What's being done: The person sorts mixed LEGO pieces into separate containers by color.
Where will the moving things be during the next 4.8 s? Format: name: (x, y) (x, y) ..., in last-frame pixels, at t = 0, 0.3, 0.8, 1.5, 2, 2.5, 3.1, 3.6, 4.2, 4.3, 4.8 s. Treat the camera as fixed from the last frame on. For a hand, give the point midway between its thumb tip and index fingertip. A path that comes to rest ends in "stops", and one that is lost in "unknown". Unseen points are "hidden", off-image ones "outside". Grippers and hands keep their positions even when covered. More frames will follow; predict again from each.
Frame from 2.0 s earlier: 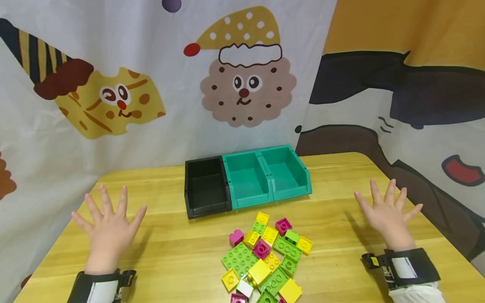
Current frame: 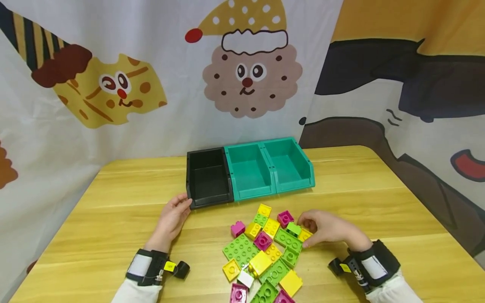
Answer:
small yellow LEGO piece: (305, 236) (305, 235) (307, 235) (312, 230) (305, 176) (287, 159) (281, 171) (281, 174) stops
right hand: (303, 237) (302, 238) (303, 239) (311, 234) (306, 178) (289, 159) (283, 170) (282, 175) (281, 170) (281, 168) (284, 159)

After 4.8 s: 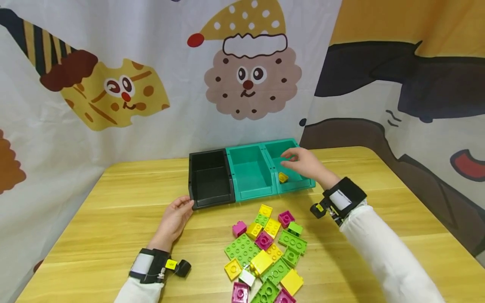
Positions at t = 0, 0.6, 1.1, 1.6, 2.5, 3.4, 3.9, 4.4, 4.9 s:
small green LEGO brick: (296, 229) (296, 229) (296, 229) (296, 229) (293, 227) (294, 227) (297, 223) (293, 212) (278, 190)
right hand: (284, 160) (293, 200) (300, 217) (297, 222) (294, 231) (294, 229) (297, 224) (293, 212) (279, 190)

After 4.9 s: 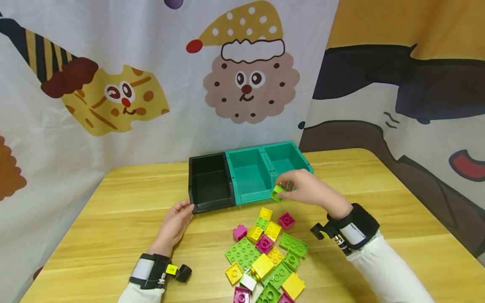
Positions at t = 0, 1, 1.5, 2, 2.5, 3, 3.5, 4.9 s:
small green LEGO brick: (278, 193) (247, 181) (246, 185) stops
right hand: (279, 193) (247, 180) (247, 183) (249, 181) (253, 169) (272, 183) (283, 205) (288, 226)

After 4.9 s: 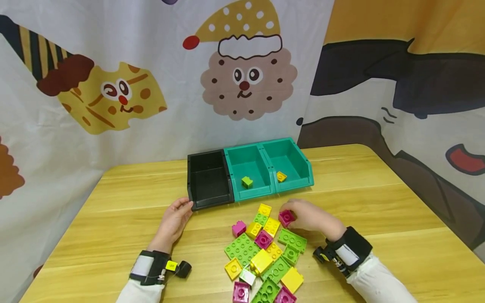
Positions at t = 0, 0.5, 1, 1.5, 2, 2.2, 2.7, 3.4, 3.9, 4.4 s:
magenta square LEGO brick: (286, 218) (284, 207) (261, 182) (229, 185) (208, 184) (204, 185) (204, 190) stops
right hand: (287, 222) (282, 212) (259, 187) (226, 186) (209, 184) (206, 184) (207, 192) (204, 188) (213, 173) (249, 176)

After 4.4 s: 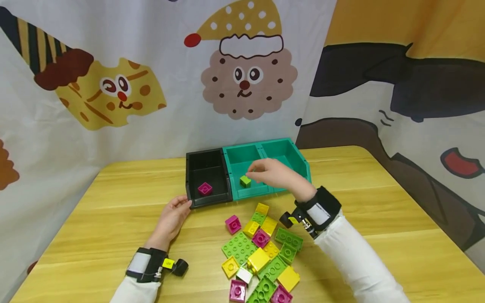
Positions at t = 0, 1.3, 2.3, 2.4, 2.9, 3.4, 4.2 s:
long green LEGO plate: (289, 239) (289, 239) (289, 239) (289, 239) (290, 241) (292, 231) (257, 168)
right hand: (248, 176) (288, 230) (283, 239) (284, 238) (285, 239) (286, 228) (256, 161)

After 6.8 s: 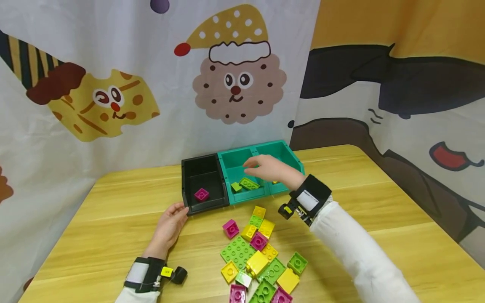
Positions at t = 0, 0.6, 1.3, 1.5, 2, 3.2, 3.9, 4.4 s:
green square LEGO brick: (298, 263) (298, 263) (298, 263) (298, 263) (297, 263) (285, 235) (250, 174) (243, 178)
right hand: (246, 170) (266, 202) (288, 250) (291, 258) (294, 270) (283, 239) (248, 173) (245, 174)

